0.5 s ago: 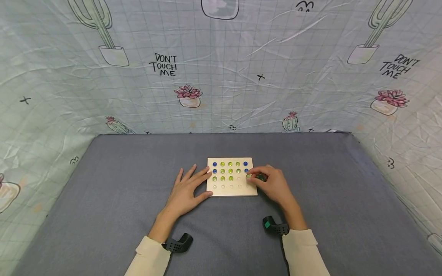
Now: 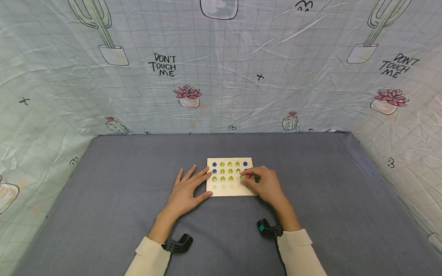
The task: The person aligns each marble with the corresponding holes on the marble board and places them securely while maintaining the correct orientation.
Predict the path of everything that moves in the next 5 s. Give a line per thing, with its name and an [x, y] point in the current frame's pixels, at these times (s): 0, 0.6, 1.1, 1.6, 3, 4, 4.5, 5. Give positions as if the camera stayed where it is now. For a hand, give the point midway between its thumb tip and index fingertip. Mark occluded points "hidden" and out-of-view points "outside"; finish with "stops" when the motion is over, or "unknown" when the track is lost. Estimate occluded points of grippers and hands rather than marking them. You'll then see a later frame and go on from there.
right hand: [240, 179] [238, 179] [238, 179] [238, 179] [265, 171] [261, 171] stops

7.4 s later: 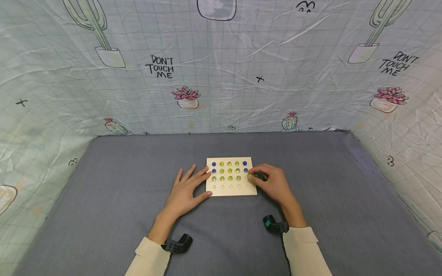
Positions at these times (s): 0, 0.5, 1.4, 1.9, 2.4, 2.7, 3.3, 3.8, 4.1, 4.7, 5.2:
right hand: [248, 177] [246, 178] [247, 179] [246, 179] [249, 178] [256, 175] [268, 174] [269, 176] stops

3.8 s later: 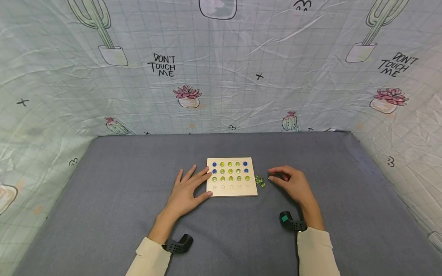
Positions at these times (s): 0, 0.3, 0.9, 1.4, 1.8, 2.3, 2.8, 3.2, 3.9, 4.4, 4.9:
pale green glass marble: [269, 178] [269, 178] [269, 178] [269, 177] [269, 177] [268, 175] [259, 172] [255, 172] [244, 172] [233, 175] [224, 179]
right hand: [268, 176] [268, 177] [267, 177] [267, 178] [267, 177] [265, 175] [258, 173] [253, 174] [241, 173] [230, 177] [221, 180]

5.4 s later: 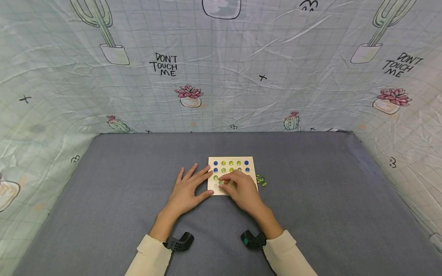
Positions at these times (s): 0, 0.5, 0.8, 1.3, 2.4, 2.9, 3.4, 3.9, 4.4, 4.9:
right hand: [218, 184] [214, 187] [214, 187] [213, 187] [213, 187] [214, 186] [222, 181] [241, 175] [257, 177] [265, 183]

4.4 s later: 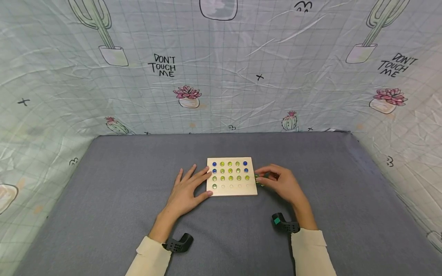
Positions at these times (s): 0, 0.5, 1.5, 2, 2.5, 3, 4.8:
green glass marble: [262, 185] [262, 185] [263, 186] [263, 185] [264, 184] [263, 182] [238, 182]
right hand: [256, 177] [264, 183] [262, 187] [262, 187] [262, 186] [261, 184] [235, 186]

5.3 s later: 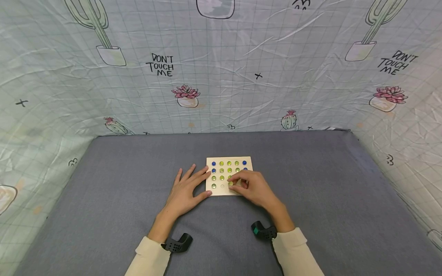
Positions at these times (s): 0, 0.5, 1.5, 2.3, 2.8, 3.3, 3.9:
green glass marble: [231, 183] [225, 184] [222, 185] stops
right hand: [227, 186] [222, 186] [219, 186] [219, 186] [218, 185] [219, 183] [231, 175]

